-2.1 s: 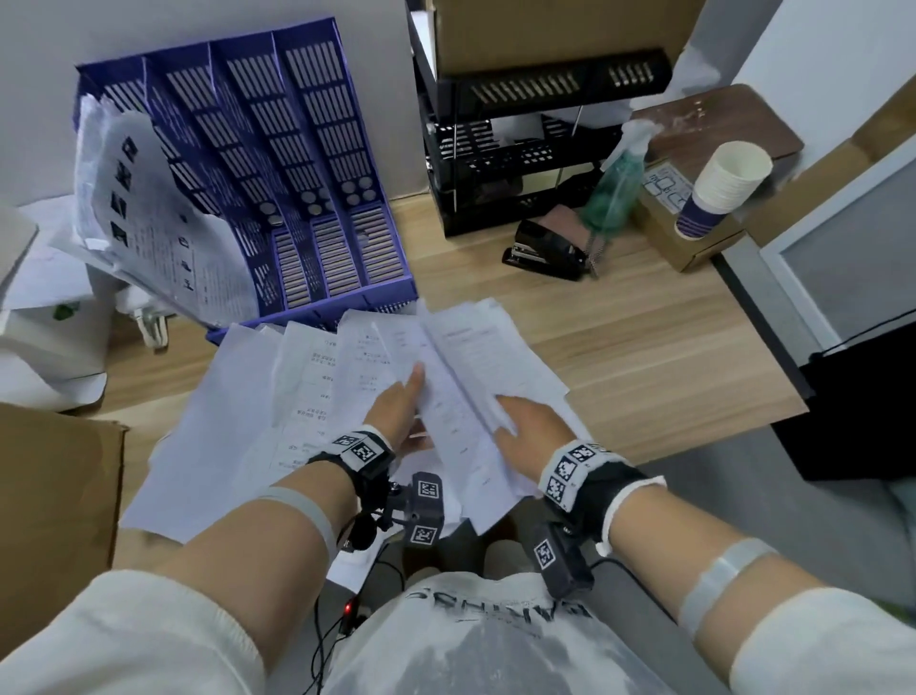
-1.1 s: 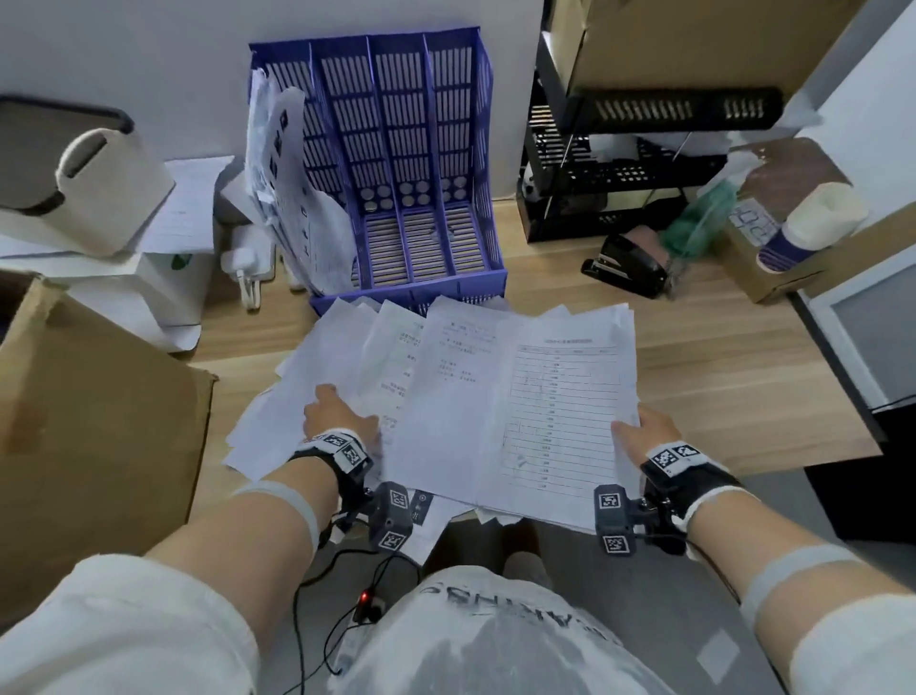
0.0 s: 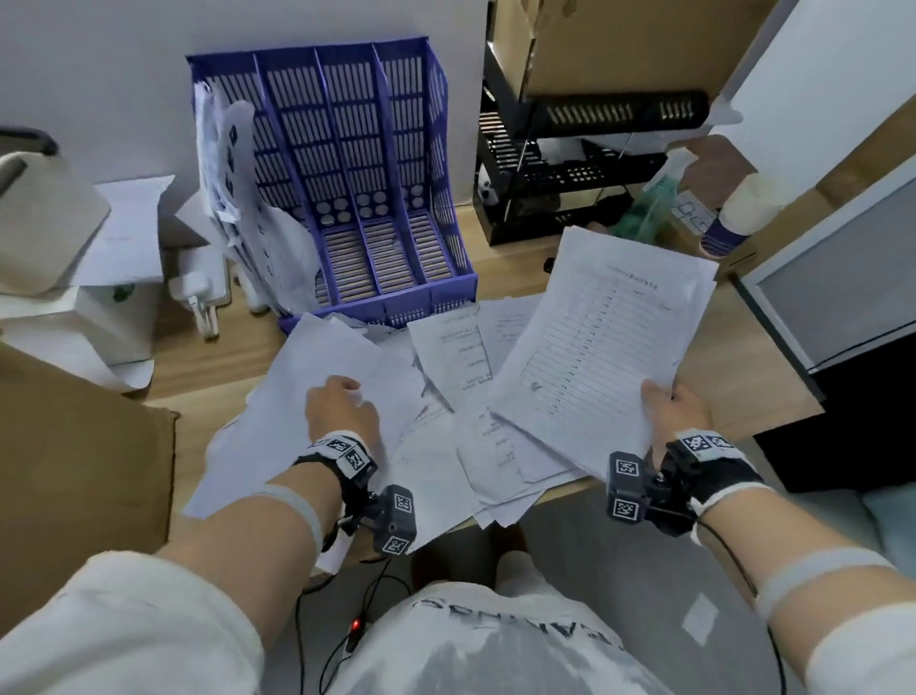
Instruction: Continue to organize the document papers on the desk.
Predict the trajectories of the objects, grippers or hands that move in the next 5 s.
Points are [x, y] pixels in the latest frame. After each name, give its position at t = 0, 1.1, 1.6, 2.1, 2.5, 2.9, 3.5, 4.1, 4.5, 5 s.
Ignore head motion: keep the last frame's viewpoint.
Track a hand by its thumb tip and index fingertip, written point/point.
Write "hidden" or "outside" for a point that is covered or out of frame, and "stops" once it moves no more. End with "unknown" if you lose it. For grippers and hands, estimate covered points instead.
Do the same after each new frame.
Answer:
stack of printed table forms: [604, 344] [512, 332] [546, 350] [501, 395] [535, 386] [522, 400] [504, 404] [622, 335] [804, 226] [585, 273]
sheets with black banner and short black bar: hidden hidden hidden hidden [451, 353] [438, 336] [446, 333] [551, 329] [597, 284] [627, 325]
left hand: [361, 403]/[358, 388] [320, 356]/[315, 340] [450, 397]/[409, 358] [528, 376]/[492, 355] [409, 376]/[424, 370] [392, 377]/[406, 360] [503, 387]/[487, 380] [555, 361]/[559, 347] [616, 348]/[612, 328] [453, 395]/[457, 386]
right hand: [646, 383]/[637, 383] [565, 349]/[554, 347] [563, 383]/[550, 372] [516, 380]/[503, 370] [567, 374]/[554, 374] [574, 391]/[559, 390] [515, 388]/[500, 380] [648, 346]/[634, 337] [838, 258]/[824, 256] [643, 277]/[630, 271]

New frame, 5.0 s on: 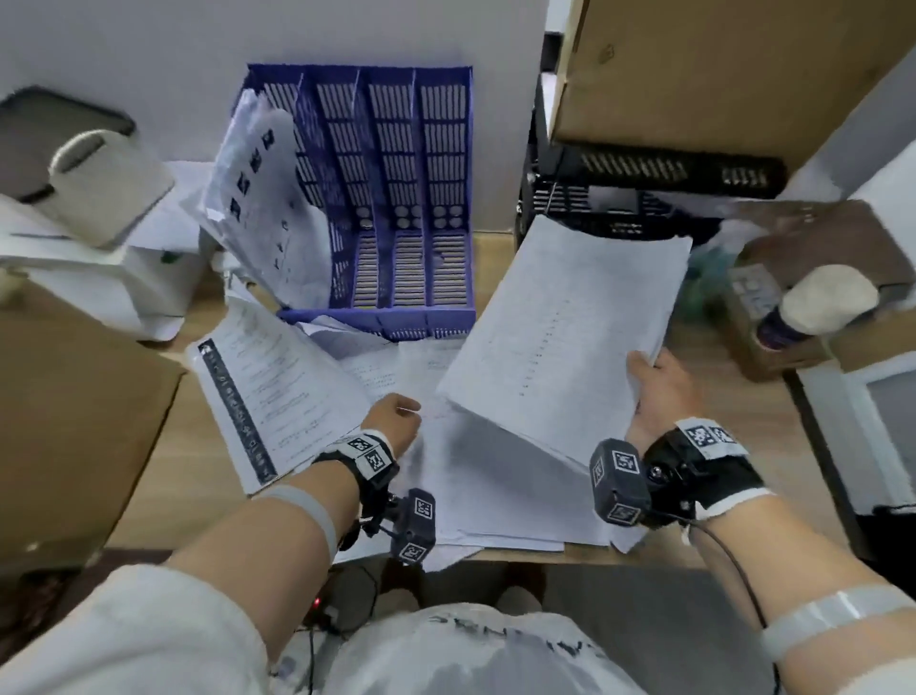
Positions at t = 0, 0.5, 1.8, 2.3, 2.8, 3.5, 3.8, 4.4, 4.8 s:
stack of printed table forms: [570, 337] [479, 442] [423, 433] stops
stack of printed text pages: hidden [376, 433] [351, 401] [358, 409] [355, 411] [319, 414] [293, 399] [259, 421] [302, 449]
sheet with black banner: [272, 390] [266, 376] [218, 433] [193, 455] [183, 461] [159, 448] stops
sheets with black banner and short black bar: [610, 400] [611, 448] stops
left hand: [417, 422]/[424, 414] [337, 431]/[325, 388] [299, 450]/[320, 437] [276, 483]/[268, 461] [278, 480]/[278, 466] [298, 435]/[316, 425] [281, 437]/[298, 427] [250, 442]/[266, 435] [200, 460]/[206, 458]
right hand: [631, 357]/[619, 347] [562, 468]/[597, 457] [334, 486]/[322, 453] [355, 489]/[349, 432] [337, 492]/[333, 422] [310, 469]/[335, 425] [301, 472]/[339, 403] [297, 443]/[322, 416] [310, 539]/[356, 440]

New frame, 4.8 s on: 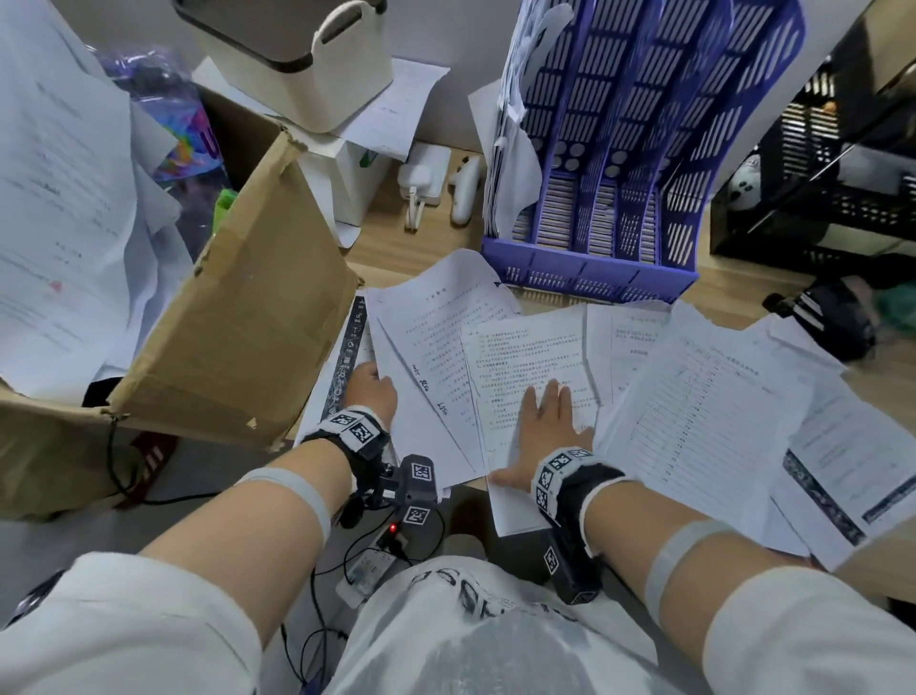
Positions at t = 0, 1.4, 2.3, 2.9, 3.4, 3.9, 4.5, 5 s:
stack of printed table forms: [701, 423] [709, 409] [602, 382] [540, 373] [530, 377] [521, 379] [519, 378] [504, 373]
stack of printed text pages: [522, 387] [440, 331] stops
loose handwritten sheets: hidden hidden [681, 460] [613, 464] [621, 456] [609, 405] [641, 458] [677, 416]
left hand: [386, 376]/[388, 376] [642, 394]/[612, 410] [506, 385]/[511, 371] [449, 379]/[456, 358] [443, 377]/[455, 357] [433, 379]/[447, 363] [432, 382]/[444, 366] [423, 377]/[434, 361]
right hand: [489, 477]/[536, 388] [636, 455]/[636, 472] [669, 500]/[740, 443] [609, 507]/[637, 425] [668, 498]/[709, 425] [654, 488]/[640, 474] [747, 439]/[728, 470] [844, 473]/[817, 502]

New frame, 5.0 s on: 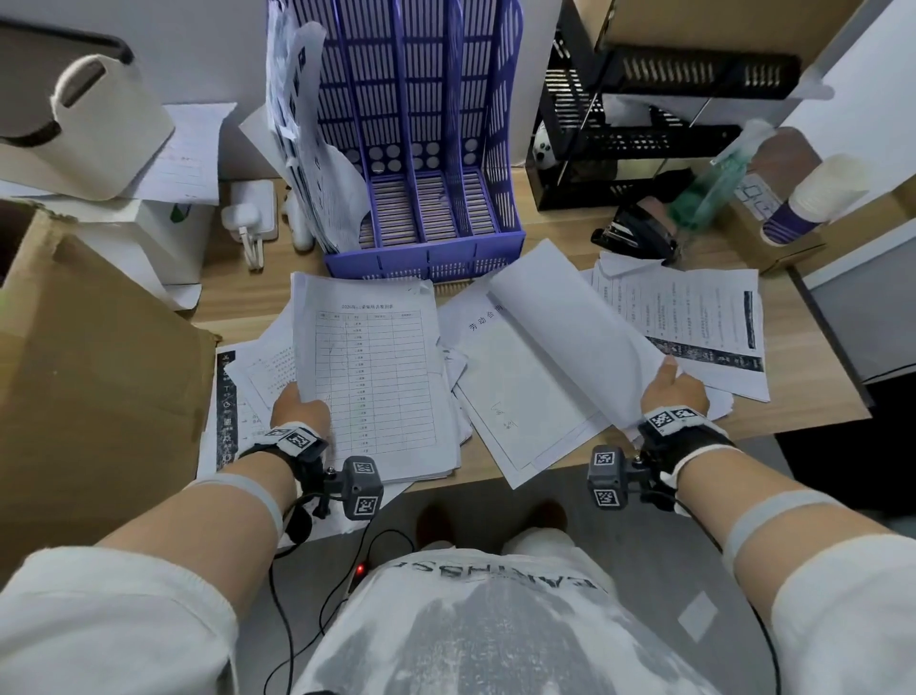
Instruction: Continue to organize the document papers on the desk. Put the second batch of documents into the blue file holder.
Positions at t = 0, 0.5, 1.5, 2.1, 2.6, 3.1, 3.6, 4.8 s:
stack of printed table forms: [375, 375] [376, 380] [363, 385] [355, 388] [423, 375] [461, 360] [475, 389] [451, 83]
printed sheet with black strip: [523, 319] [529, 325] [581, 293] [551, 301] [561, 289] stops
loose handwritten sheets: [551, 358] [500, 389] [534, 360] [515, 353] [487, 317] stops
left hand: [307, 409]/[316, 389] [308, 410]/[315, 392] [293, 423]/[303, 403] [284, 427]/[295, 406] [373, 409]/[367, 393] [374, 369]/[385, 393] [361, 388]/[369, 402] [449, 263]/[402, 173]
right hand: [675, 355]/[670, 386] [565, 406]/[586, 427] [596, 403]/[591, 377] [531, 426]/[556, 377] [481, 374]/[474, 360] [536, 353]/[530, 359] [546, 382]/[544, 386] [441, 129]/[447, 118]

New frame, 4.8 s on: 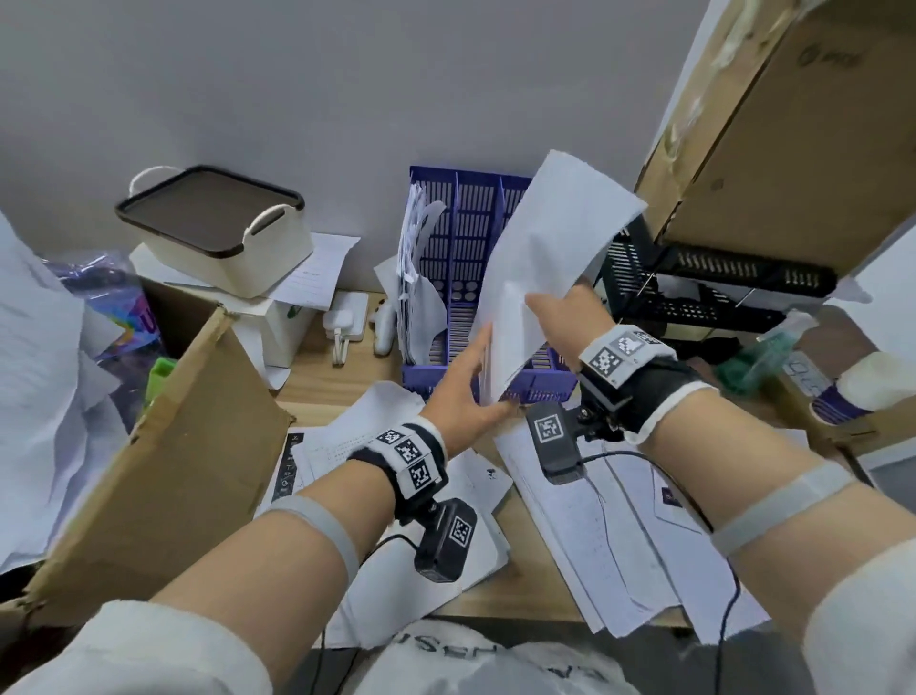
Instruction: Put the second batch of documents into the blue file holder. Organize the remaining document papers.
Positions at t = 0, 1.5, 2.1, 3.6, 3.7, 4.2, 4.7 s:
stack of printed table forms: [544, 265] [462, 274] stops
stack of printed text pages: [379, 444] [395, 482] [431, 495] [419, 513] [436, 493] [440, 417] [509, 403]
left hand: [522, 401]/[493, 322] [337, 490]/[318, 477] [343, 535]/[350, 542] [407, 516]/[393, 508] [409, 508]/[405, 498] [422, 424]/[413, 414] [474, 411]/[470, 404]
right hand: [532, 298]/[536, 288] [447, 451]/[459, 446] [505, 477]/[495, 485] [481, 497]/[483, 475] [492, 489]/[503, 464] [520, 423]/[514, 403] [542, 432]/[549, 423]

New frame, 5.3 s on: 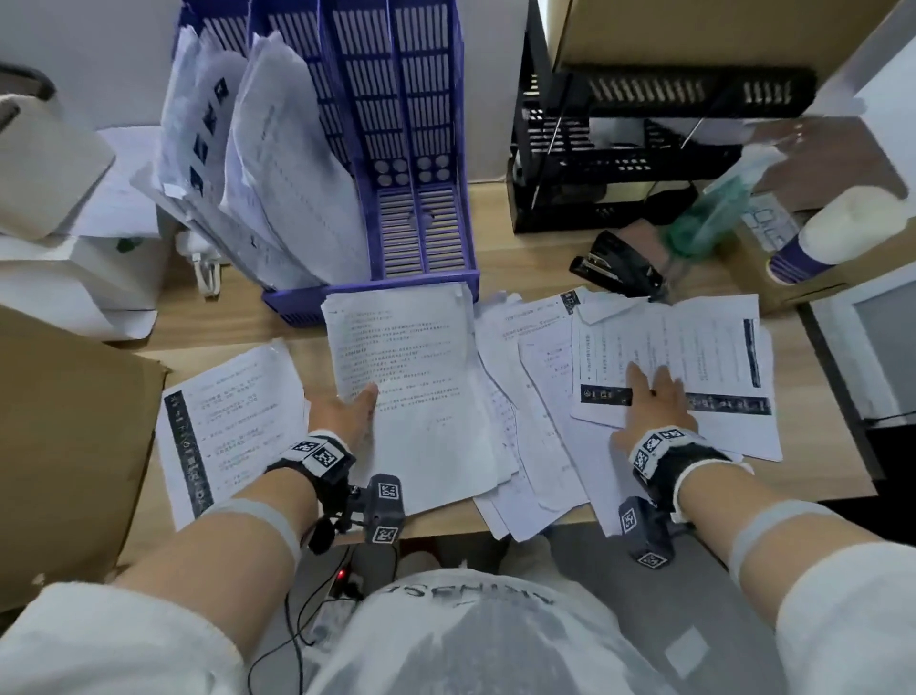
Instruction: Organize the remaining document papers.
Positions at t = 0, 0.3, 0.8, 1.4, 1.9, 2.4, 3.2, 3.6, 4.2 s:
stack of printed text pages: [415, 394] [424, 403] [386, 404] [210, 450] [440, 427] [643, 416] [719, 323] [709, 332] [730, 361]
sheets with black banner and short black bar: [673, 365] [681, 360] [519, 337] [336, 354] [312, 411] stops
printed sheet with black strip: [527, 337] [527, 337] [527, 337] [527, 337] [527, 337] [527, 337] [527, 337] [527, 337] [576, 377]
left hand: [372, 384]/[362, 382] [382, 393]/[366, 395] [339, 395]/[332, 404] [142, 457]/[156, 458] [390, 408]/[391, 408] [587, 418]/[572, 400] [686, 338]/[676, 318] [654, 356]/[631, 342] [549, 399]/[539, 402]
right hand: [622, 436]/[637, 367] [644, 423]/[635, 361] [525, 361]/[517, 347] [278, 433]/[289, 409] [503, 415]/[508, 426] [726, 424]/[713, 418] [772, 330]/[767, 313] [735, 365]/[735, 369] [775, 397]/[768, 398]

